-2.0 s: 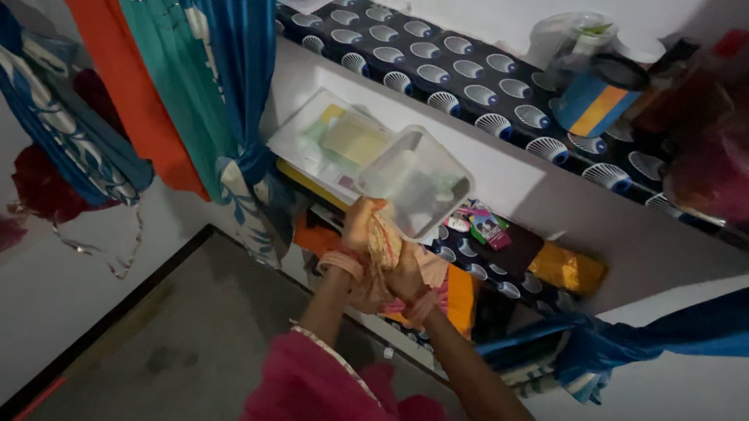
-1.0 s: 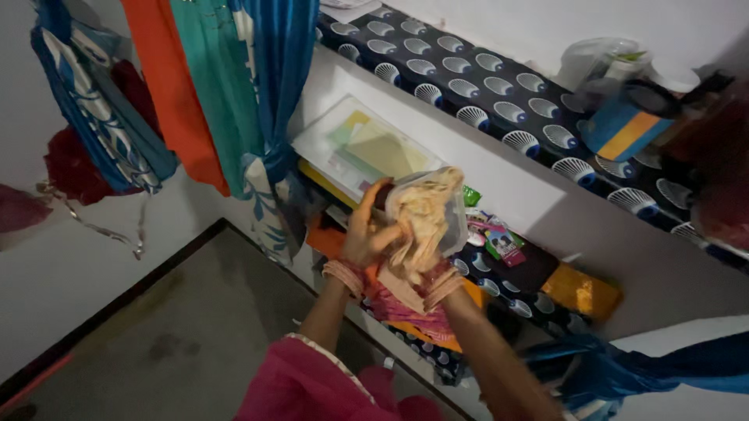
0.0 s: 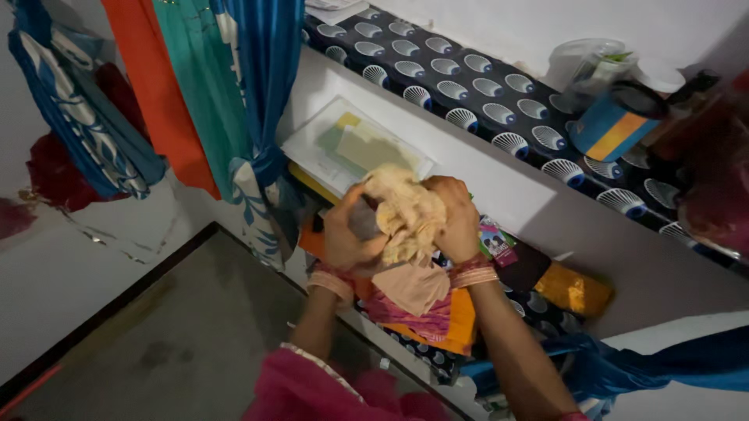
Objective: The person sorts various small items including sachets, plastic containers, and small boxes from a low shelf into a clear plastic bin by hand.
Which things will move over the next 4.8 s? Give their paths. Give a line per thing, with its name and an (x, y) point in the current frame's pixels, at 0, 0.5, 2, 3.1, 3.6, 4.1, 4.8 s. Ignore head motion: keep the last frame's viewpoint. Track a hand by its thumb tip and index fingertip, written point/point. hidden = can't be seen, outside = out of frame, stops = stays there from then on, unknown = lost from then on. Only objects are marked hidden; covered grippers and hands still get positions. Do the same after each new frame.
clear plastic bin: (380, 219) (368, 209) (386, 219) (400, 188) (395, 209) (386, 209) (426, 246)
pale yellow wiping cloth: (406, 214) (422, 200) (426, 225) (464, 235) (461, 229) (410, 276) (344, 234)
left hand: (381, 234)/(370, 193) (375, 219)/(361, 176) (396, 200)/(382, 166) (348, 188)/(366, 178) (354, 202)/(390, 216) (345, 207)/(365, 202) (419, 257)/(403, 213)
right hand: (419, 213)/(424, 186) (431, 201)/(439, 184) (401, 235)/(404, 218) (458, 228)/(454, 214) (453, 216)/(458, 200) (422, 255)/(410, 248) (469, 265)/(479, 259)

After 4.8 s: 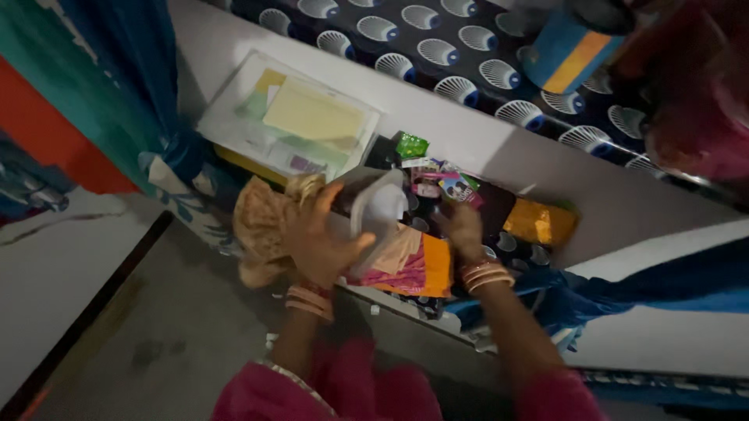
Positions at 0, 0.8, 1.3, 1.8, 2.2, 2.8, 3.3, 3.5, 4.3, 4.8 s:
clear plastic bin: (367, 219) (381, 226) (401, 231) (392, 231) (389, 234) (383, 240) (383, 236) (387, 235) (382, 230) (378, 224)
pale yellow wiping cloth: (267, 225) (306, 274) (324, 277) (315, 282) (370, 293) (364, 295) (364, 292) (370, 293) (310, 266) (299, 275)
shiny pink sachet: (463, 193) (482, 192) (479, 174) (502, 193) (528, 219) (526, 225) stops
green Lipton tea sachets: hidden (454, 193) (454, 193) (454, 193) (454, 193) (450, 189) (453, 186) (466, 187) (386, 229) (367, 244)
left hand: (363, 231)/(333, 186) (366, 219)/(336, 199) (384, 221)/(358, 203) (373, 219)/(350, 204) (370, 222)/(346, 208) (362, 229)/(345, 213) (361, 226)/(345, 212) (364, 224)/(349, 210) (355, 220)/(338, 196) (349, 214)/(340, 189)
right hand: (431, 215)/(440, 206) (487, 196)/(490, 189) (482, 191)/(481, 189) (505, 202)/(502, 204) (509, 218)/(527, 223) (436, 201)/(461, 176) (449, 189)/(461, 185) (462, 190)/(470, 186) (422, 234)/(403, 224) (402, 247)/(393, 206)

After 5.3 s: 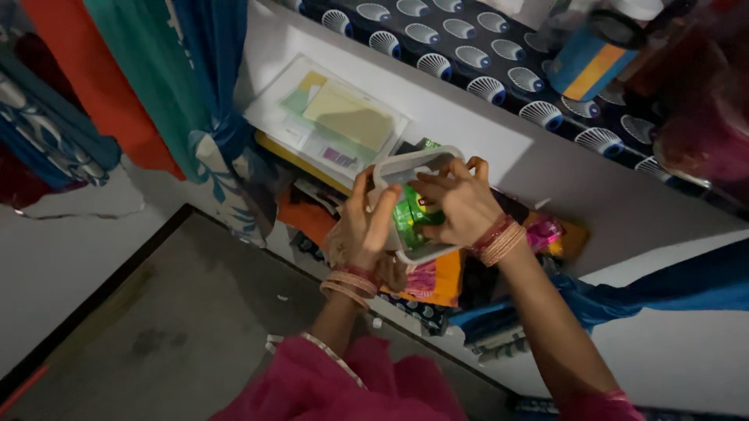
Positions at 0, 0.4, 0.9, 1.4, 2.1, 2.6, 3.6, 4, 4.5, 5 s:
clear plastic bin: (419, 203) (427, 205) (452, 217) (457, 223) (465, 219) (467, 215) (399, 219) stops
pale yellow wiping cloth: (339, 248) (384, 274) (404, 286) (406, 292) (413, 294) (414, 287) (381, 281) (370, 267) stops
green Lipton tea sachets: (415, 216) (428, 216) (468, 222) (495, 233) (520, 227) (524, 214) (410, 216) (402, 201) stops
green tea sachet: (427, 145) (427, 145) (427, 145) (427, 145) (427, 145) (427, 145) (427, 145) (427, 145) (424, 149) (434, 125)
left hand: (394, 185)/(385, 165) (390, 185)/(384, 166) (410, 192)/(405, 169) (413, 197)/(417, 173) (420, 187)/(426, 163) (422, 184)/(427, 163) (368, 201)/(369, 199) (358, 196)/(357, 198) (362, 207)/(354, 205) (364, 200)/(359, 206)
right hand: (427, 234)/(414, 186) (447, 189)/(442, 175) (475, 179)/(464, 176) (502, 185)/(487, 189) (523, 187)/(508, 173) (514, 186)/(496, 192) (455, 188)/(462, 182) (437, 163)/(441, 164) (425, 165)/(443, 164) (441, 145)/(451, 142)

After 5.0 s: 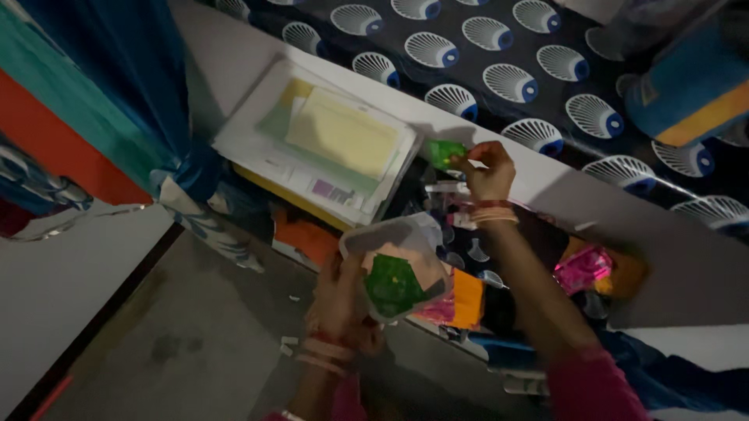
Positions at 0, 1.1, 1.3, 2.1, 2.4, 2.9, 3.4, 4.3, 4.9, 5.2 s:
clear plastic bin: (396, 269) (374, 283) (375, 286) (382, 284) (378, 287) (378, 287) (379, 284) (395, 277) (376, 289) (368, 291)
pale yellow wiping cloth: (369, 337) (364, 350) (366, 357) (378, 355) (370, 356) (369, 356) (368, 353) (367, 357) (367, 360) (360, 363)
green Lipton tea sachets: (392, 284) (376, 300) (377, 303) (392, 319) (383, 315) (383, 316) (383, 313) (386, 313) (388, 314) (381, 316)
green tea sachet: (445, 153) (370, 286) (370, 292) hidden hidden hidden hidden hidden hidden hidden
white and blue packet: (425, 228) (425, 228) (422, 230) (375, 305) (372, 299) (370, 301) (370, 297) (375, 298) (373, 300) (365, 301)
slim dark purple cosmetic tube: hidden hidden hidden (428, 228) (428, 228) (428, 228) (427, 222) (381, 307) (353, 324) (343, 325)
left hand: (355, 254)/(354, 249) (332, 271)/(329, 261) (333, 270)/(336, 261) (349, 276)/(350, 265) (336, 279)/(332, 261) (335, 282)/(331, 264) (337, 280)/(332, 263) (351, 281)/(351, 265) (332, 286)/(328, 269) (326, 287)/(323, 277)
right hand: (458, 160)/(470, 156) (425, 243)/(422, 221) (440, 238)/(430, 220) (392, 298)/(385, 275) (442, 232)/(444, 220) (442, 230)/(452, 209) (445, 225)/(448, 209) (376, 304)/(390, 280) (434, 201)/(444, 204) (433, 199)/(446, 199)

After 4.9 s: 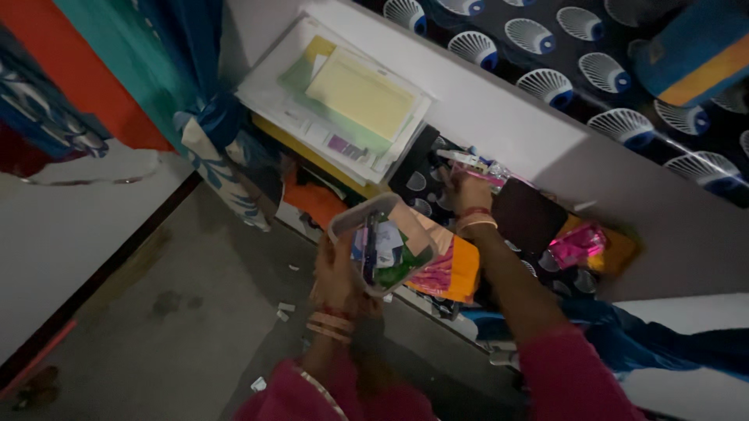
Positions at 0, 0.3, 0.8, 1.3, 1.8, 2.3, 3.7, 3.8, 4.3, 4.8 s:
clear plastic bin: (383, 244) (375, 246) (389, 237) (387, 241) (387, 242) (394, 239) (399, 237) (392, 236) (374, 240) (351, 256)
pale yellow wiping cloth: (369, 308) (362, 311) (372, 300) (370, 303) (368, 307) (378, 303) (379, 301) (378, 302) (359, 308) (345, 323)
green Lipton tea sachets: (392, 268) (385, 270) (400, 263) (396, 265) (396, 269) (403, 270) (410, 263) (403, 264) (387, 265) (367, 281)
white and blue packet: (384, 242) (376, 243) (392, 243) (391, 239) (391, 243) hidden (398, 250) (394, 251) (377, 255) (356, 268)
small beige cosmetic stick: (446, 177) (444, 180) (405, 226) (377, 218) (373, 219) (387, 215) (385, 214) hidden hidden hidden
pink plastic razor: (482, 175) (482, 175) (482, 175) (482, 175) (466, 167) (389, 256) (390, 246) (377, 252) (347, 260) (321, 274)
small beige box: (478, 170) (478, 170) (478, 170) (478, 170) (478, 170) (478, 170) (413, 222) (403, 232) (366, 233) (341, 244)
left hand: (343, 235)/(339, 223) (336, 236)/(332, 231) (352, 227)/(346, 217) (349, 230)/(353, 220) (347, 229)/(345, 220) (360, 226)/(356, 214) (359, 223)/(362, 222) (356, 225)/(357, 219) (333, 234)/(332, 221) (319, 260)/(315, 244)
right hand: (442, 175)/(452, 179) (441, 174)/(454, 176) (421, 226)/(415, 212) (465, 185)/(465, 172) (484, 176)/(485, 175) (408, 248)/(399, 244) (427, 238)/(411, 207) (411, 248)/(395, 217) (441, 178)/(441, 165) (458, 160)/(458, 148)

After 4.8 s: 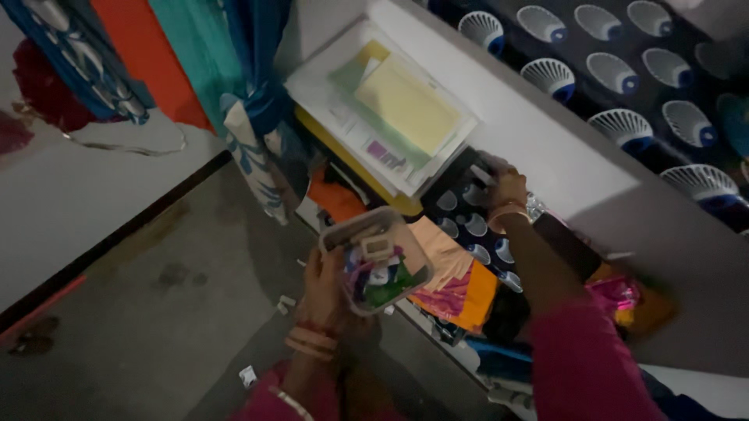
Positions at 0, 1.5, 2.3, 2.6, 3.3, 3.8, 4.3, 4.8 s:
clear plastic bin: (376, 260) (377, 249) (414, 252) (417, 249) (420, 254) (414, 254) (413, 255) (421, 254)
pale yellow wiping cloth: (359, 324) (362, 313) (380, 307) (383, 306) (385, 315) (387, 313) stops
green Lipton tea sachets: (387, 287) (389, 275) (419, 279) (424, 277) (425, 283) hidden hidden hidden
white and blue packet: (378, 272) (381, 262) (414, 263) (415, 263) (417, 269) hidden hidden hidden
pink plastic razor: (362, 272) (361, 261) (399, 259) (403, 257) (404, 264) (401, 263) (401, 261) (410, 260)
small beige box: (376, 247) (378, 236) (419, 237) (420, 239) (424, 245) (418, 243) (420, 243) (428, 241)
slim white tube: (482, 175) (493, 163) (392, 225) (400, 226) (402, 233) (402, 235) (402, 234) (413, 233)
small white bottle with pink cap: (510, 222) (510, 222) (510, 222) (503, 219) (486, 210) (430, 284) (430, 283) (438, 282)
silver pill blister pack: (534, 207) (534, 207) (534, 207) (534, 207) (534, 207) (534, 207) (522, 213) (510, 189)
left hand: (344, 258)/(342, 241) (338, 240)/(328, 234) (382, 229)/(376, 215) (379, 233)/(371, 222) (382, 237)/(373, 226) (380, 238)/(376, 224) (378, 236)/(379, 224) (389, 237)/(386, 228)
right hand: (489, 183)/(492, 172) (485, 169)/(484, 172) (416, 233)/(405, 214) (473, 207)/(471, 195) (488, 219)/(488, 198) (455, 251)/(451, 238) (500, 219)/(513, 207) (509, 215)/(511, 208)

